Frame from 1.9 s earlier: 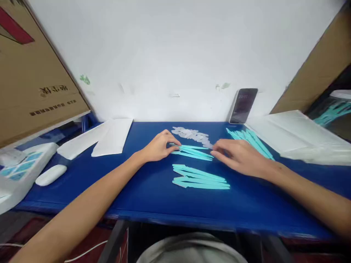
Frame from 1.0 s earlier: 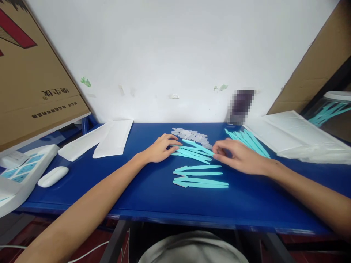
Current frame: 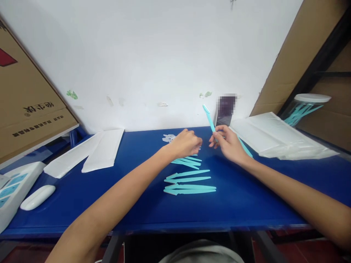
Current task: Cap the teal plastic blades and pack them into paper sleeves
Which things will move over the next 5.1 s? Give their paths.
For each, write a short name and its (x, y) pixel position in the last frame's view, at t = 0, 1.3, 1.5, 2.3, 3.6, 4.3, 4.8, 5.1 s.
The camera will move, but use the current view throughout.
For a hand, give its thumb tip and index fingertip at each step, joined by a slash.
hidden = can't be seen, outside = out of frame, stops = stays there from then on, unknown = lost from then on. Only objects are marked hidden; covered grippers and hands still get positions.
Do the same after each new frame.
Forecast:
teal plastic blade: (211, 121) (189, 149) (187, 148) hidden hidden hidden hidden hidden
teal plastic blade: (189, 173) (189, 173) (189, 173) (188, 174) (189, 142) (187, 145) (187, 148) (186, 149)
small clear blade cap: (198, 147) (178, 147) (176, 146) hidden hidden hidden hidden hidden
small clear blade cap: hidden hidden hidden (165, 140) (161, 147) (164, 147) (169, 146) (175, 150)
left hand: (197, 147)/(199, 148) (177, 146)/(176, 145) (175, 146)/(174, 146) (158, 144)/(167, 140) (157, 147)/(159, 147) (160, 146)/(162, 147) (164, 146)/(166, 147) (172, 149)/(174, 151)
right hand: (213, 131)/(215, 133) (200, 152)/(199, 156) (197, 154)/(192, 152) (198, 174)/(201, 174) (204, 147)/(205, 150) (203, 147)/(202, 148) (203, 149)/(201, 148) (202, 150)/(198, 149)

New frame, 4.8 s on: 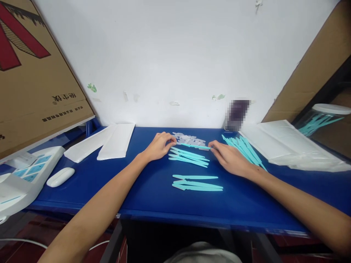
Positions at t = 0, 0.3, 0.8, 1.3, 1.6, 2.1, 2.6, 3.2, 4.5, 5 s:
teal plastic blade: (196, 147) (195, 148) (189, 163) hidden hidden hidden hidden hidden hidden hidden
teal plastic blade: (195, 177) (195, 177) (195, 177) (195, 177) (199, 175) (198, 142) (197, 147) (198, 148) hidden hidden
teal plastic blade: (197, 184) (197, 184) (197, 184) (197, 184) (197, 184) (197, 184) (197, 184) (197, 184) (203, 187) (209, 180)
small clear blade cap: (178, 143) (184, 148) hidden hidden hidden hidden hidden hidden hidden hidden
small clear blade cap: hidden hidden (177, 137) (168, 141) (164, 143) (177, 142) (180, 143) (187, 147) hidden hidden
small clear blade cap: hidden hidden hidden hidden hidden hidden hidden hidden (177, 141) (161, 139)
left hand: (174, 143)/(175, 144) (182, 146)/(183, 149) (171, 140)/(179, 138) (164, 141)/(170, 141) (163, 143)/(163, 144) (177, 143)/(176, 143) (180, 144)/(177, 145) (187, 144)/(186, 146) (174, 141)/(179, 141) (160, 139)/(164, 136)
right hand: (212, 150)/(209, 149) (211, 151)/(207, 149) (203, 163)/(205, 163) (205, 180)/(203, 178) (206, 172)/(208, 174) (212, 149)/(214, 151) (212, 150)/(213, 152) (213, 147)/(212, 150) (204, 186)/(202, 182) (212, 181)/(217, 183)

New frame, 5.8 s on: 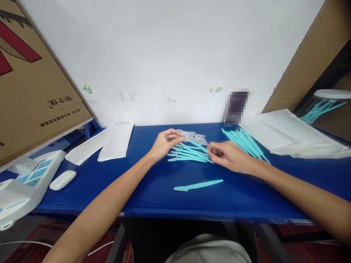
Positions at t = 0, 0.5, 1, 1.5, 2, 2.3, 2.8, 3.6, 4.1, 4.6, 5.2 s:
teal plastic blade: (197, 145) (193, 159) (195, 164) (195, 164) (195, 164) (195, 164) (195, 164) (195, 164) hidden hidden hidden
teal plastic blade: (199, 186) (199, 186) (198, 185) (195, 169) (196, 145) (197, 142) (198, 140) hidden hidden hidden hidden
small clear blade cap: hidden hidden (186, 139) (166, 139) (168, 135) (182, 139) (186, 139) hidden hidden hidden hidden
left hand: (184, 138)/(180, 137) (188, 139)/(190, 139) (185, 138)/(190, 141) (164, 140)/(168, 141) (166, 136)/(169, 137) (180, 136)/(185, 136) (180, 138)/(186, 137) (183, 142)/(188, 134) (187, 168)/(189, 148) (190, 161)/(190, 153) (194, 164)/(190, 153)
right hand: (208, 154)/(213, 158) (203, 160)/(206, 164) (207, 190)/(205, 183) (207, 168)/(208, 172) (210, 146)/(208, 146) (209, 146)/(206, 145) (211, 143)/(209, 145) (203, 153)/(201, 155) (198, 166)/(192, 145) (193, 163)/(195, 161) (197, 166)/(199, 165)

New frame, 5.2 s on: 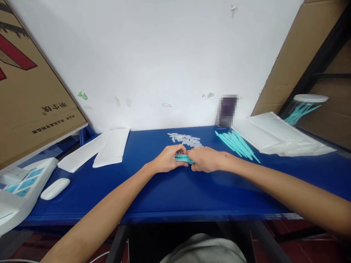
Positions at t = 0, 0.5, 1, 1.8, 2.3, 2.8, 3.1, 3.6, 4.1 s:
bundle of capped teal blades: (186, 159) (184, 148) (193, 159) (198, 151) (174, 166) (181, 163) (182, 145) (181, 151) (185, 152)
white paper sleeve: (112, 148) (112, 148) (112, 148) (116, 147) (92, 139) (117, 162) (117, 171) (137, 168) (133, 173)
left hand: (191, 167)/(186, 156) (176, 129)/(184, 134) (230, 138)/(215, 144) (129, 147)/(117, 134) (108, 148)/(105, 133) (129, 163)/(134, 154) (150, 157)/(146, 149) (140, 159)/(151, 147) (152, 157)/(157, 145)
right hand: (193, 168)/(196, 167) (188, 155)/(182, 153) (178, 150)/(189, 159) (185, 157)/(197, 161) (169, 170)/(179, 171) (187, 160)/(184, 158) (192, 145)/(185, 142) (197, 147)/(179, 142) (197, 156)/(170, 145)

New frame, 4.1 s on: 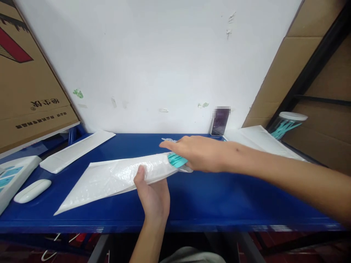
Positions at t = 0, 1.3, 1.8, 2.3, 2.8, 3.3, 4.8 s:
white paper sleeve: (122, 178) hidden (264, 141) stops
white paper sleeve: (77, 150) (77, 150) (77, 150) (92, 153) (94, 153) (93, 154) (102, 154)
left hand: (142, 163)/(149, 151) (257, 249)/(273, 235) (119, 134)/(117, 130) (118, 143)/(109, 138) (120, 142)/(110, 136) (118, 142)/(108, 134) (141, 140)/(139, 146)

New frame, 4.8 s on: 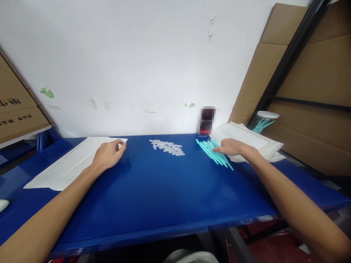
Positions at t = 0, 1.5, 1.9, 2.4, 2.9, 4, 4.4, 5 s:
bunch of uncapped teal blades: (214, 153) (165, 174) (162, 176) (163, 177) (161, 178) (163, 179) (162, 179) (160, 182)
left hand: (127, 144)/(125, 150) (133, 146)/(133, 149) (147, 160)/(149, 159) (157, 199)/(161, 186) (175, 254)/(183, 249) (168, 255)/(168, 261) (174, 233)/(178, 209) (168, 241)/(170, 200)
right hand: (212, 150)/(223, 153) (170, 178)/(171, 173) (163, 184)/(167, 168) (170, 183)/(167, 180) (172, 183)/(172, 187) (170, 180)/(172, 181) (170, 183)/(173, 183) (171, 188)/(172, 186)

